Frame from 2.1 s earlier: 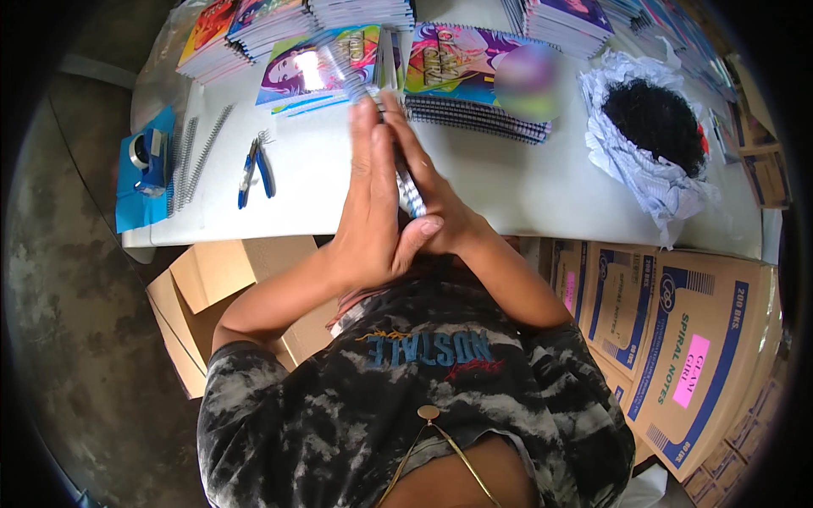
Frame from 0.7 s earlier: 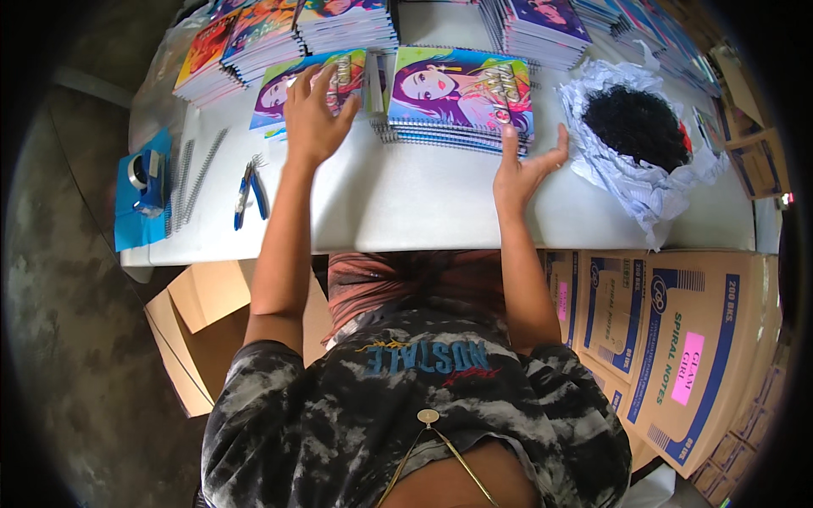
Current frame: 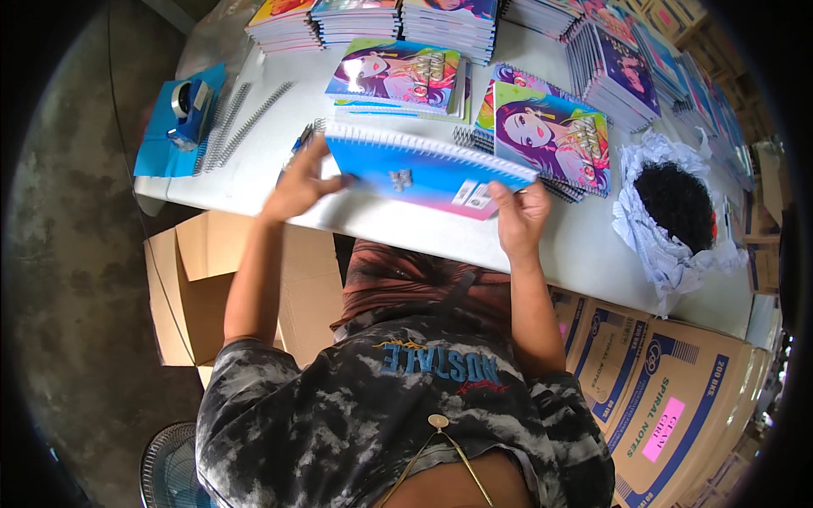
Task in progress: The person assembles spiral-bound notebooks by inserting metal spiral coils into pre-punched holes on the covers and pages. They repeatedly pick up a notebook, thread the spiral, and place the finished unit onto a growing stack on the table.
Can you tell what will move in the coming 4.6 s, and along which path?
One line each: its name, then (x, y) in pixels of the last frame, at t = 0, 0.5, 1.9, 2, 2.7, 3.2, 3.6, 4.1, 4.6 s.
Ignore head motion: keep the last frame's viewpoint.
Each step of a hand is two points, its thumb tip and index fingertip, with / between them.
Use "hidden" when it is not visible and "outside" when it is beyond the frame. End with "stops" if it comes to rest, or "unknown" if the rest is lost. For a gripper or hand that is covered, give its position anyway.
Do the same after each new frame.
colorful Glam Girl notebook: (426, 171) (432, 193) (440, 187) (441, 187) (418, 216) (423, 209) (435, 209) (417, 204) (433, 137)
metal spiral coil: (252, 121) (255, 122) (359, 131) (364, 128) (332, 144) (346, 149) (357, 137) (368, 161) (434, 140)
left hand: (352, 178)/(356, 148) (270, 106)/(261, 101) (375, 126)/(373, 105) (375, 146)/(371, 88) (371, 190)/(314, 116) (413, 265)/(400, 195) (432, 266)/(422, 193) (440, 296)/(448, 222) (462, 269)/(438, 176)
right hand: (490, 185)/(492, 175) (473, 202)/(474, 184) (485, 208)/(477, 186) (484, 209)/(475, 187) (457, 230)/(449, 208) (458, 226)/(445, 205) (447, 220)/(443, 193) (430, 217)/(428, 181) (425, 223)/(437, 152)

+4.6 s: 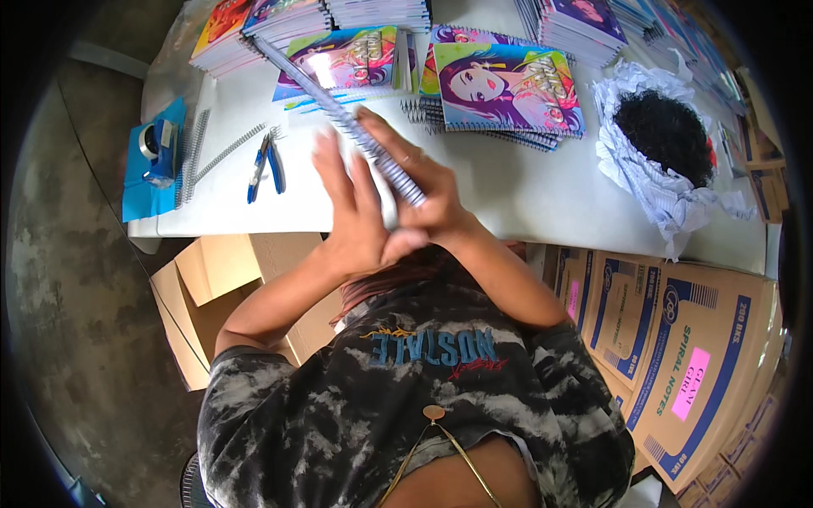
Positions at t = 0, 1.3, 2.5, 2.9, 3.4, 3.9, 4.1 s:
colorful Glam Girl notebook: (343, 121) (511, 76) (489, 62) stops
colorful Glam Girl notebook: (346, 60) (346, 60) (362, 163) (426, 140) (423, 142) stops
metal spiral coil: (346, 123) (507, 28) (501, 25) stops
metal spiral coil: (225, 152) (225, 152) (222, 151) (246, 105) (300, 112) (252, 132) (304, 111)
left hand: (424, 246)/(369, 157) (442, 59)/(412, 41) (261, 165)/(266, 149) (261, 101)/(261, 102) (318, 115)/(314, 125) (322, 115)/(321, 102) (325, 118)/(326, 115)
right hand: (369, 207)/(361, 133) (609, 119)/(584, 91) (395, 180)/(385, 159) (468, 153)/(470, 128) (466, 157)/(462, 137) (467, 160)/(463, 136) (463, 161)/(456, 135)

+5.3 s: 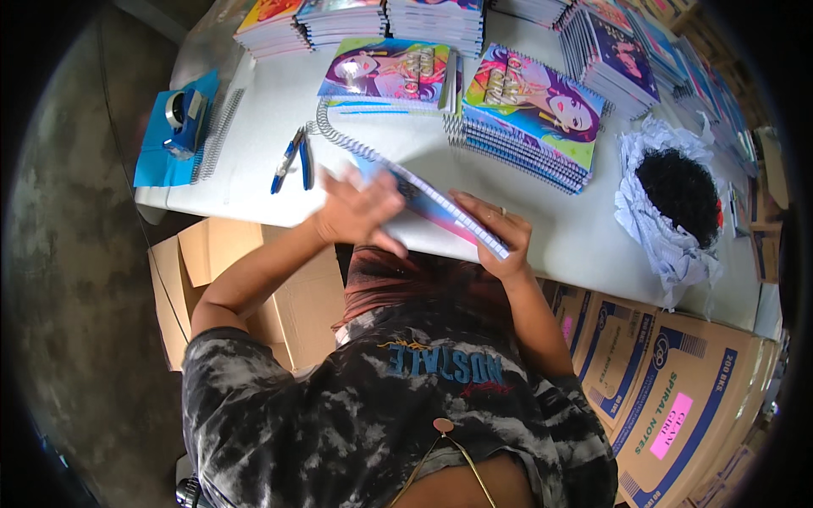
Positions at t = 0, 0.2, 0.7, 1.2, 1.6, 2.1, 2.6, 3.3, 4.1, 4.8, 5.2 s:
colorful Glam Girl notebook: (426, 203) (422, 206) (411, 211) (409, 207) (408, 199) (414, 207) (399, 126) (414, 212) (530, 105) (538, 106) (538, 106)
colorful Glam Girl notebook: (385, 70) (385, 70) (385, 70) (385, 70) (385, 70) (385, 70) (385, 70) (385, 70) (385, 70) (375, 84) (373, 87)
metal spiral coil: (340, 140) (320, 146) (324, 150) (330, 152) (330, 146) (351, 161) (411, 134) (455, 176) (522, 140) stops
left hand: (399, 240)/(361, 167) (390, 213)/(346, 130) (405, 227)/(361, 138) (420, 244)/(385, 161) (425, 265)/(405, 177) (441, 252)/(434, 159) (451, 256)/(401, 158) (406, 152)/(406, 137) (460, 86)/(459, 101) (367, 117)/(374, 92) (353, 115)/(356, 100)
right hand: (467, 217)/(461, 195) (457, 221)/(448, 199) (448, 223)/(441, 200) (439, 222)/(427, 197) (433, 213)/(426, 186) (422, 219)/(419, 182) (398, 246)/(415, 157) (419, 167)/(440, 157) (588, 140)/(592, 139) (565, 167)/(605, 166) (398, 173)/(396, 136)

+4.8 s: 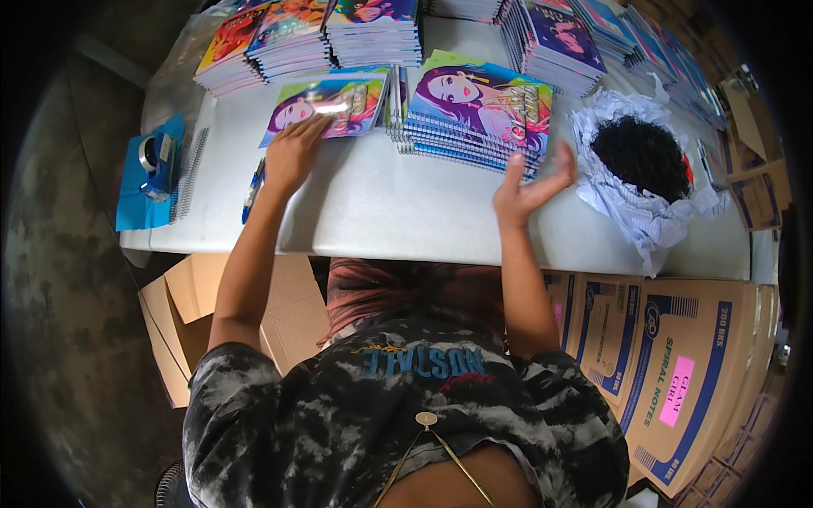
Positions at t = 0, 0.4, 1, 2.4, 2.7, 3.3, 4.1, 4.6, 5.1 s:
colorful Glam Girl notebook: (325, 107) (319, 111) (298, 174) (345, 175) (345, 178) (348, 182) (353, 187) stops
metal spiral coil: hidden hidden hidden (282, 153) (283, 142) (288, 142) (295, 149) (291, 151) (246, 146)
left hand: (322, 139)/(326, 115) (310, 140)/(311, 125) (282, 195)/(261, 161) (280, 156)/(287, 166) (292, 147)/(291, 158) (292, 145)/(302, 160) (303, 150)/(303, 166) (295, 146)/(298, 163) (304, 156)/(306, 140)
right hand: (511, 154)/(551, 144) (352, 187)/(344, 152) (384, 173)/(389, 152) (426, 177)/(420, 154) (424, 181)/(417, 160) (425, 183)/(418, 161) (432, 186)/(424, 167) stops

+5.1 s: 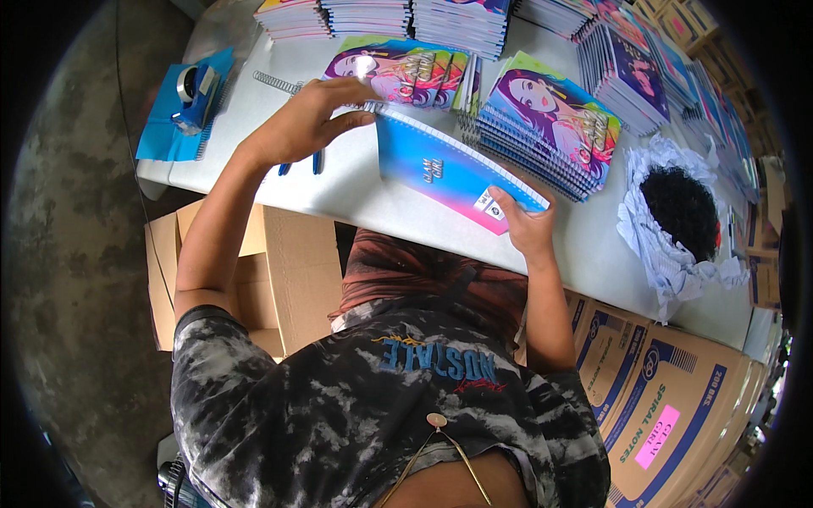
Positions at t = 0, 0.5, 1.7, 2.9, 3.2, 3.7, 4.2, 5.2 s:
colorful Glam Girl notebook: (450, 170) (448, 173) (442, 176) (442, 186) (446, 183) (447, 181) (447, 178) (436, 189)
metal spiral coil: (311, 93) (334, 97) (335, 115) (357, 139) (363, 131) (338, 114) (356, 111) (356, 124)
left hand: (372, 119)/(378, 104) (372, 116)/(376, 100) (390, 187)/(350, 113) (385, 155)/(378, 137) (393, 142)/(385, 124) (391, 133)/(385, 127) (390, 141)/(399, 121) (404, 219)/(392, 146)
right hand: (493, 188)/(493, 166) (488, 195)/(484, 173) (488, 200)/(481, 180) (487, 200)/(482, 180) (485, 196)/(485, 177) (486, 193)/(486, 173) (484, 191)/(484, 169) (474, 200)/(467, 177)

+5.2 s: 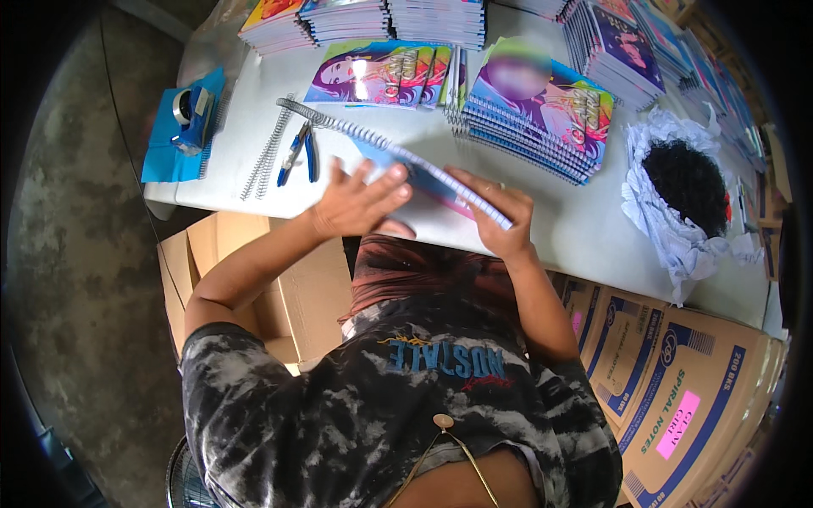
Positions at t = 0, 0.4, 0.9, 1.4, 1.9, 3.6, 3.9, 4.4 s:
colorful Glam Girl notebook: (426, 182) (418, 194) (432, 186) (407, 156) (385, 145) (491, 171) (559, 75) (547, 94)
metal spiral coil: (340, 126) (320, 137) (348, 127) (391, 132) (389, 125) (553, 154) (567, 30) (561, 61)
left hand: (400, 215)/(376, 144) (404, 198)/(359, 123) (434, 246)/(420, 168) (451, 264)/(439, 173) (468, 249)/(455, 148) (456, 147)/(456, 121) (499, 35)/(478, 29) (420, 89)/(419, 69)
right hand: (467, 189)/(455, 166) (454, 196)/(438, 172) (455, 195)/(444, 171) (448, 196)/(445, 164) (440, 185)/(443, 151) (509, 139)/(544, 115) (634, 144)/(631, 124) (581, 143)/(604, 144)

